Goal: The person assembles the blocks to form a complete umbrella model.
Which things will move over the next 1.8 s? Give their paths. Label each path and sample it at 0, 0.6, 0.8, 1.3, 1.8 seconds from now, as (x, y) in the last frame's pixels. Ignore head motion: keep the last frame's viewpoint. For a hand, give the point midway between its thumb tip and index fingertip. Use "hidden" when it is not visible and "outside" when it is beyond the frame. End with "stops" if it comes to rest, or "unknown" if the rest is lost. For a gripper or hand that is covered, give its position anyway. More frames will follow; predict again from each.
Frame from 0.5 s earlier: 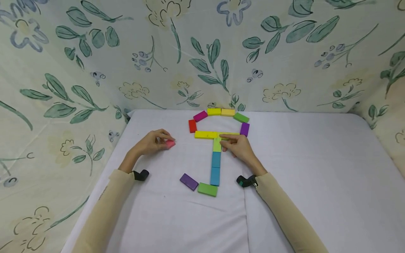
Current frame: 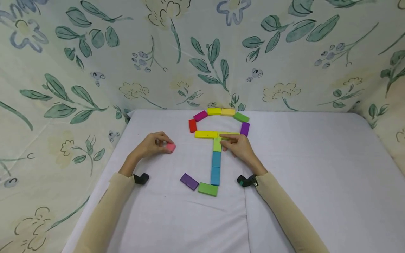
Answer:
pink block: (170, 148) (175, 164) (176, 169) (177, 172) hidden
left hand: (175, 148) (179, 165) (179, 170) (181, 174) unknown

